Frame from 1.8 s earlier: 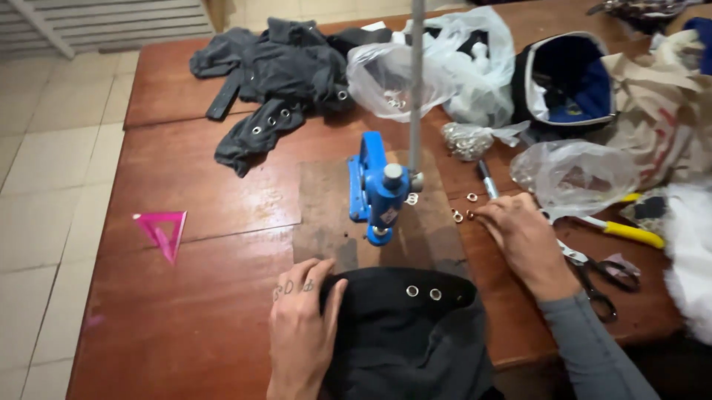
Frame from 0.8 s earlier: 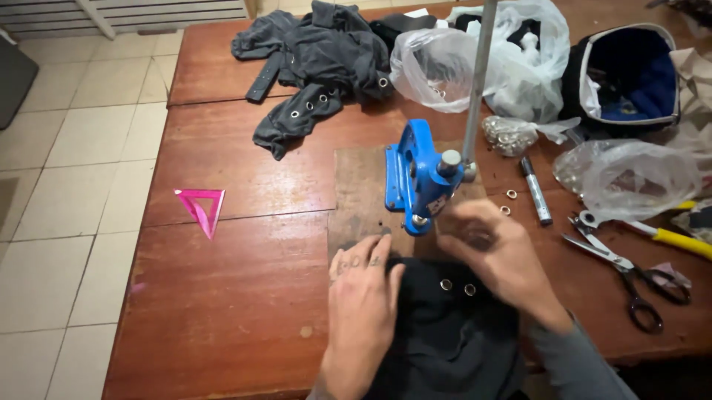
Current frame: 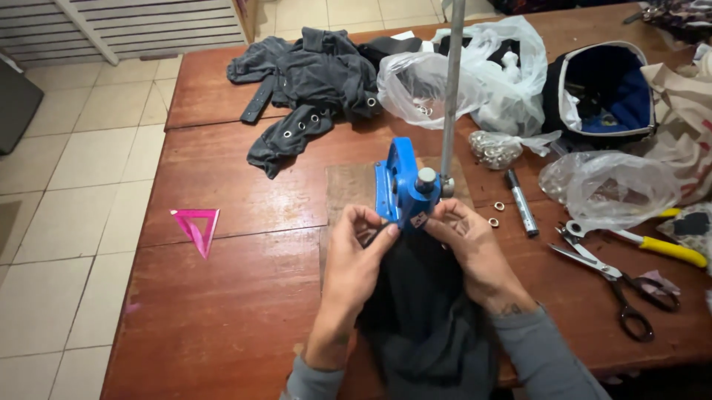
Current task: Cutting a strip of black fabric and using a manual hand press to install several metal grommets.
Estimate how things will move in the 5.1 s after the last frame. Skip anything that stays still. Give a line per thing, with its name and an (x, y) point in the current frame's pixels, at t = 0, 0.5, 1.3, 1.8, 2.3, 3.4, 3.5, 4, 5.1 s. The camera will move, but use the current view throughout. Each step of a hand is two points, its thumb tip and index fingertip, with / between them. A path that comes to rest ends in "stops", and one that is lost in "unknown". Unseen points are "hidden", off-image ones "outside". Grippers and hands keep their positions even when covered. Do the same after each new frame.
thin silver washer ring: hidden hidden hidden hidden hidden (469, 221) (475, 221) hidden (393, 236)
left hand: (397, 231)/(379, 223) (394, 216)/(379, 212) (407, 236)/(402, 218) (407, 241)/(400, 221) stops
right hand: (426, 228)/(432, 221) (416, 220)/(417, 207) (418, 216)/(420, 203) (420, 220)/(429, 208) (464, 197)/(476, 183) (475, 222)/(490, 221) (477, 220)/(489, 219) (443, 227)/(444, 214) (421, 238)/(414, 224)

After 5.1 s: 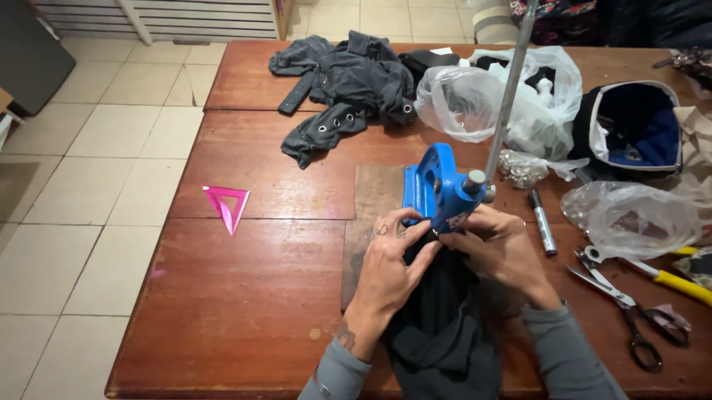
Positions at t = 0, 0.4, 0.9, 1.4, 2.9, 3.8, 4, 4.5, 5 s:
black fabric piece with grommets: (443, 320) (443, 321) (444, 320) (447, 325) (440, 302) (448, 319) (453, 317) (444, 310) (474, 350)
metal press lever with blue grip: (511, 89) (511, 89) (511, 89) (511, 89) (596, 259) (508, 92) stops
left hand: (435, 247)/(429, 225) (434, 247)/(430, 226) (437, 248)/(433, 225) (435, 252)/(431, 226) (436, 245)/(429, 225) (438, 249)/(433, 226) (439, 250)/(431, 226) (390, 261)/(376, 257) (404, 315)/(394, 287)
right hand: (448, 243)/(443, 228) (445, 241)/(440, 228) (448, 240)/(443, 224) (460, 246)/(456, 228) (691, 384)/outside (451, 245)/(448, 225) (510, 228)/(504, 222) (487, 239)/(486, 218) (537, 272)/(525, 271)

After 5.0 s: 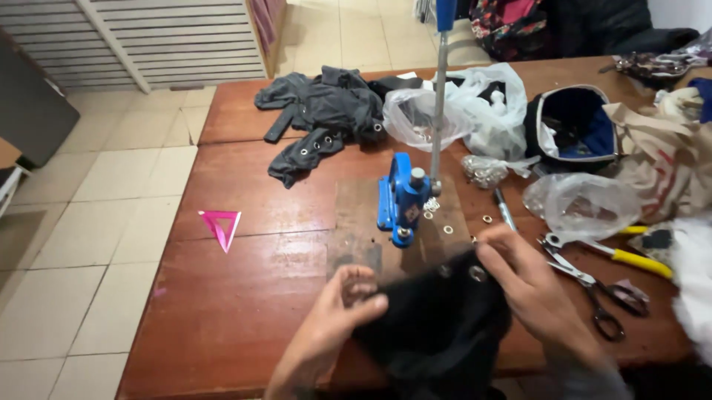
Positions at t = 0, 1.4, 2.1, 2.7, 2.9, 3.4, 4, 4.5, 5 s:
black fabric piece with grommets: (439, 322) (422, 298) (415, 297) (419, 299) (421, 299) (412, 306) (411, 288) (412, 293) (413, 296)
silver metal grommet: hidden (469, 227) (404, 226) (398, 224) (401, 221) (401, 221) hidden hidden hidden
left hand: (379, 299)/(370, 277) (359, 280)/(356, 264) (357, 293)/(357, 283) (372, 279)/(369, 262) (399, 266)/(388, 240) (395, 258)/(382, 252) (389, 226)/(370, 216) (393, 219)/(373, 214) (401, 228)/(399, 212)
right hand: (484, 250)/(477, 251) (478, 242)/(478, 223) (427, 228)/(424, 215) (410, 224)/(405, 219) (435, 240)/(438, 226) (424, 264)/(423, 253) (417, 220)/(417, 200) (413, 221)/(416, 203) (413, 219)/(413, 209)

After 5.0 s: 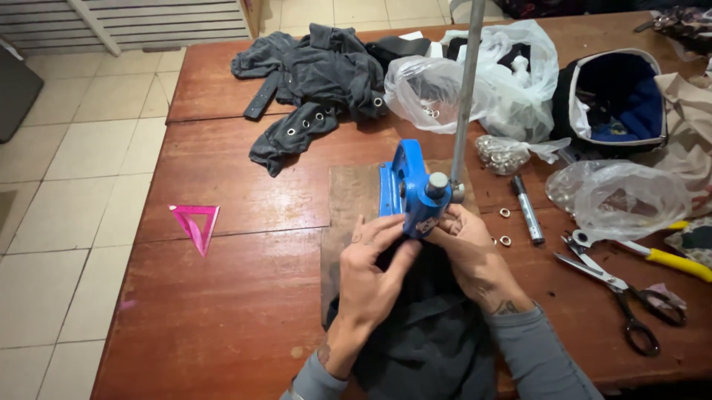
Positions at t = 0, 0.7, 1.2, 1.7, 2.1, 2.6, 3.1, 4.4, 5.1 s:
black fabric piece with grommets: (423, 322) (426, 321) (428, 327) (417, 332) (413, 331) (417, 331) (421, 326) (422, 326) (423, 299)
metal press lever with blue grip: (468, 89) (468, 89) (468, 89) (468, 89) (468, 89) (468, 89) (468, 89) (519, 132) (502, 89)
thin silver washer ring: (459, 220) (459, 220) (479, 229) (413, 242) (410, 240) (408, 238) (412, 238) stops
left hand: (409, 241)/(407, 221) (414, 250)/(407, 225) (414, 253)/(405, 229) (408, 253)/(401, 231) (409, 253)/(402, 231) (409, 253)/(403, 231) (409, 252)/(404, 229) (416, 256)/(406, 232) (415, 254)/(408, 230)
right hand: (422, 223)/(421, 208) (482, 184)/(491, 176) (475, 235)/(487, 225) (429, 252)/(430, 246) (422, 247)/(422, 239) (422, 243)/(418, 227) (420, 243)/(417, 224) outside unknown

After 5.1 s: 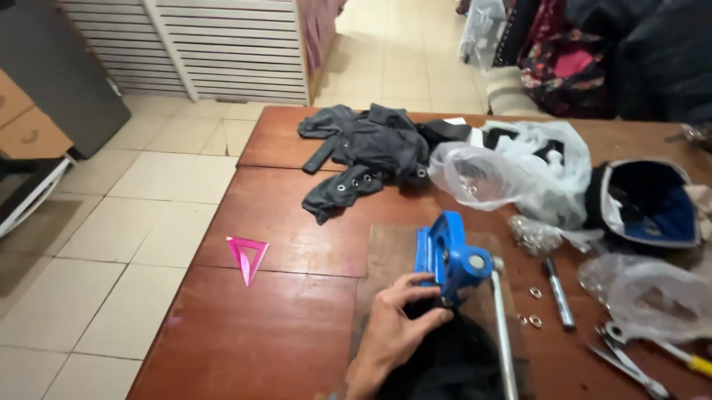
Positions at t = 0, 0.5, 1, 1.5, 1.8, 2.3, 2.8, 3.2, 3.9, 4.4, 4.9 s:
black fabric piece with grommets: (451, 358) (457, 388) (452, 382) (452, 398) outside outside outside outside outside outside outside
metal press lever with blue grip: (543, 182) (533, 161) (518, 174) stops
thin silver washer ring: (446, 296) (446, 296) (453, 297) (457, 348) (459, 387) (482, 399) (478, 394) hidden hidden hidden hidden
left hand: (446, 311)/(441, 287) (452, 314)/(443, 284) (422, 298)/(421, 291) (423, 310)/(432, 308) (445, 384)/(456, 380) (462, 399)/outside (461, 396)/(473, 396) outside (375, 357)/(376, 345) (400, 376)/(403, 362) (416, 367)/(420, 354)

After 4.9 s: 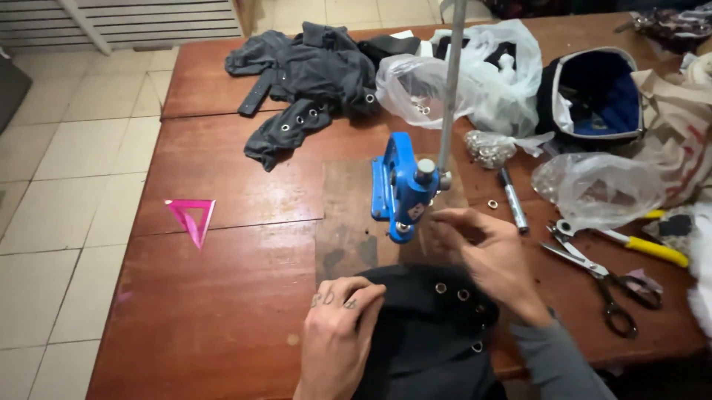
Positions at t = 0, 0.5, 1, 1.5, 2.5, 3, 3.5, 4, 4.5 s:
black fabric piece with grommets: (423, 331) (428, 334) (420, 331) (415, 309) (417, 315) stops
thin silver washer ring: hidden hidden hidden hidden hidden hidden hidden (452, 217) (470, 219)
left hand: (377, 301)/(379, 288) (386, 284)/(386, 266) (403, 268)/(393, 260) (389, 214)/(368, 208) (402, 237)/(396, 214) (408, 237)/(401, 216) (408, 240)/(397, 217) stops
right hand: (443, 230)/(437, 220) (427, 233)/(427, 225) (429, 269)/(430, 256) (418, 215)/(420, 198) (414, 214)/(420, 198) (415, 216)/(424, 199) (460, 188)/(471, 176) (458, 214)/(478, 201) (471, 217)/(480, 211)

